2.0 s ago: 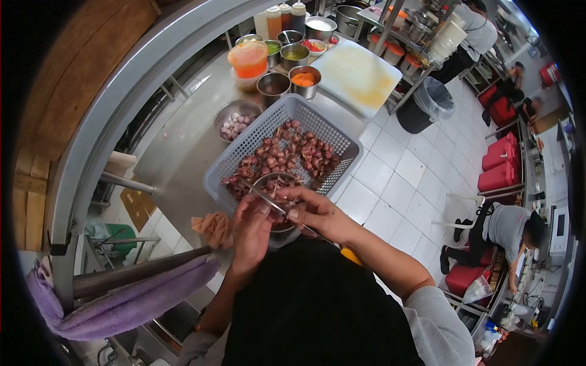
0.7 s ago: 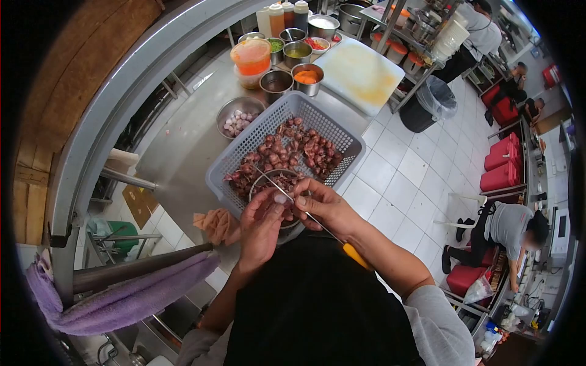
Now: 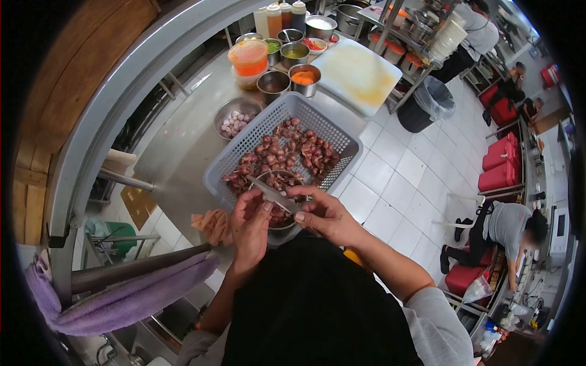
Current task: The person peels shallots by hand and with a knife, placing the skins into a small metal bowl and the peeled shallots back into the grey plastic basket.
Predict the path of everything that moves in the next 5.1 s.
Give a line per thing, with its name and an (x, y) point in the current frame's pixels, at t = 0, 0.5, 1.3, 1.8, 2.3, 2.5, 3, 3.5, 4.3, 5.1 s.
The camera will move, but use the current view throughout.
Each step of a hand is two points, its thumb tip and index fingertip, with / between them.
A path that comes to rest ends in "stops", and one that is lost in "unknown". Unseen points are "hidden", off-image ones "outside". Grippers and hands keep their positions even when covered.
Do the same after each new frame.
yellow-handled knife: (295, 210) (291, 215) (296, 211) (295, 219) stops
small pale shallot: (269, 199) (274, 198) (277, 202) hidden hidden hidden (279, 204) (277, 204) (276, 207) (274, 214)
left hand: (266, 204)/(262, 191) (268, 210)/(264, 192) (266, 206)/(266, 189) (263, 206)/(271, 189) (265, 211)/(271, 193) (268, 214)/(271, 195) (267, 212)/(272, 194) (265, 212)/(269, 193) (268, 218)/(268, 199) (269, 217)/(268, 198)
right hand: (298, 218)/(290, 193) (290, 225)/(285, 200) (299, 218)/(288, 191) (295, 229)/(287, 197) (290, 231)/(289, 202) (289, 230)/(290, 204) (293, 234)/(288, 203) stops

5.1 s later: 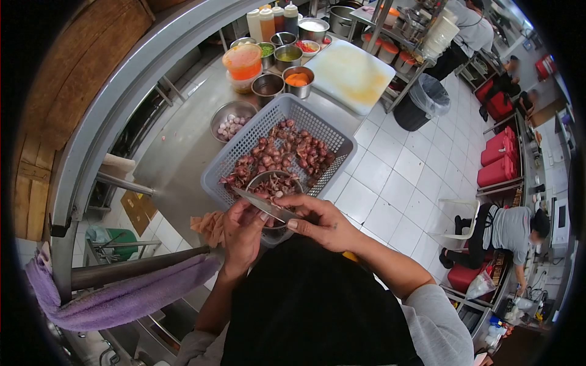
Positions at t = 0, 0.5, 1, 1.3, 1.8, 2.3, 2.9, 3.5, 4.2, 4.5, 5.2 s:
yellow-handled knife: (287, 217) (311, 218) (288, 214) (289, 214) (312, 218) (286, 217) (294, 213) (305, 205) (287, 224) (283, 220) (317, 216)
small pale shallot: (268, 210) (269, 201) (271, 198) (273, 203) (266, 201) (269, 200) (264, 203) (263, 203) (266, 204) (267, 208) (265, 202)
right hand: (290, 226)/(278, 202) (296, 205)/(281, 193) (289, 225)/(280, 194) (288, 223)/(277, 195) (301, 204)/(290, 186) (290, 227)/(277, 198) (296, 217)/(286, 191) (302, 203)/(293, 182) (290, 232)/(276, 199) (286, 227)/(274, 199) (303, 199)/(292, 184)

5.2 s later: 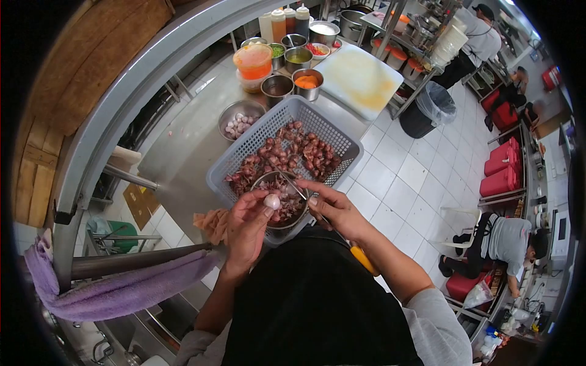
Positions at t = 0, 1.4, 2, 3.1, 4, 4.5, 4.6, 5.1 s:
yellow-handled knife: (322, 218) (332, 213) (318, 232) (385, 320) (387, 307) (373, 285) (370, 278) (358, 253)
peach wiping cloth: (212, 224) (212, 224) (212, 224) (212, 224) (212, 224) (220, 221) (216, 212) (161, 138)
left hand: (268, 209)/(266, 190) (260, 241)/(262, 242) (366, 258)/(365, 254) (356, 277)/(354, 273) unknown
right hand: (310, 201)/(299, 185) (326, 207)/(321, 188) (311, 238)/(309, 221) (384, 315)/(381, 305) (386, 296)/(383, 287) (374, 275)/(370, 267) (372, 269)/(368, 262) (357, 242)/(355, 239)

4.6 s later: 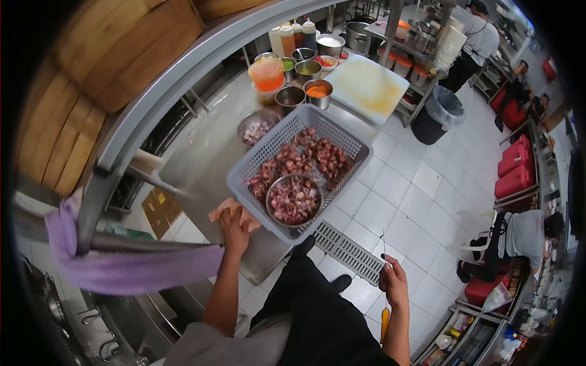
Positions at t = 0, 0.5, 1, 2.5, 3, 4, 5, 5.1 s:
yellow-handled knife: (385, 274) (372, 251) (377, 256) (361, 237) (312, 219) (305, 222) (325, 225) (332, 222)
purple-red shallot: hidden hidden hidden (262, 176) (297, 199) (297, 208) (298, 205) (290, 204)
peach wiping cloth: (234, 213) (182, 147) (195, 140) (231, 224) stops
left hand: (246, 219)/(239, 206) (192, 148)/(189, 146) (203, 144)/(202, 138) (264, 180)/(265, 171) (291, 206)/(291, 191) (291, 217)/(292, 204) (289, 210)/(293, 198) (284, 207)/(289, 196)
right hand: (386, 265)/(382, 258) (370, 240)/(369, 237) (377, 243)/(374, 238) (355, 224)/(349, 212) (310, 227)/(310, 200) (302, 230)/(309, 209) (314, 204)/(314, 206) (319, 198)/(319, 200)

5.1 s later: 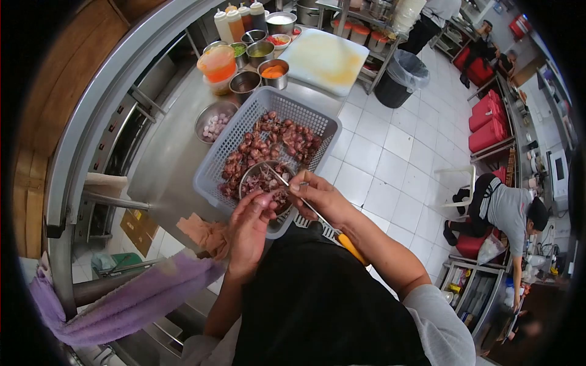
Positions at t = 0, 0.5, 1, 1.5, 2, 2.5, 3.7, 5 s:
yellow-handled knife: (312, 210) (283, 206) (281, 209) (278, 208) (302, 214) (316, 219) (287, 226) (288, 226)
left hand: (257, 204)/(261, 190) (249, 197)/(248, 184) (259, 205)/(254, 190) (265, 211)/(259, 198) (266, 203)/(267, 189) (250, 200)/(252, 186) (260, 215)/(266, 197) (264, 217)/(261, 196)
right hand: (293, 188)/(293, 189) (281, 211)/(278, 186) (281, 219)/(276, 193) (280, 216)/(281, 199) (285, 193)/(285, 197) (284, 183)/(288, 193) (286, 235)/(283, 208) (289, 233)/(279, 209)

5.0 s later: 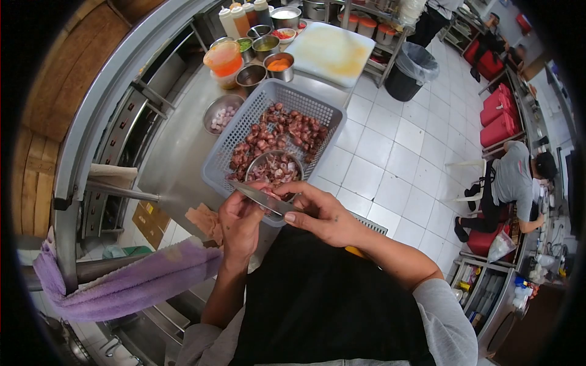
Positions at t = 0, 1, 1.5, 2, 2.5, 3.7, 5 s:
yellow-handled knife: (287, 210) (320, 203) (312, 192) (290, 199) (310, 199) (306, 202) (346, 210)
left hand: (264, 201)/(261, 181) (261, 191)/(261, 175) (261, 187)/(263, 175) (269, 189)/(265, 177) (259, 187)/(260, 176) (262, 189)/(264, 177) (247, 148)/(249, 144)
right hand: (287, 217)/(278, 192) (303, 182)/(289, 174) (302, 180)/(293, 166) (288, 199)/(277, 182) (294, 181)/(283, 173) (293, 185)/(282, 174) (336, 192)/(327, 185)

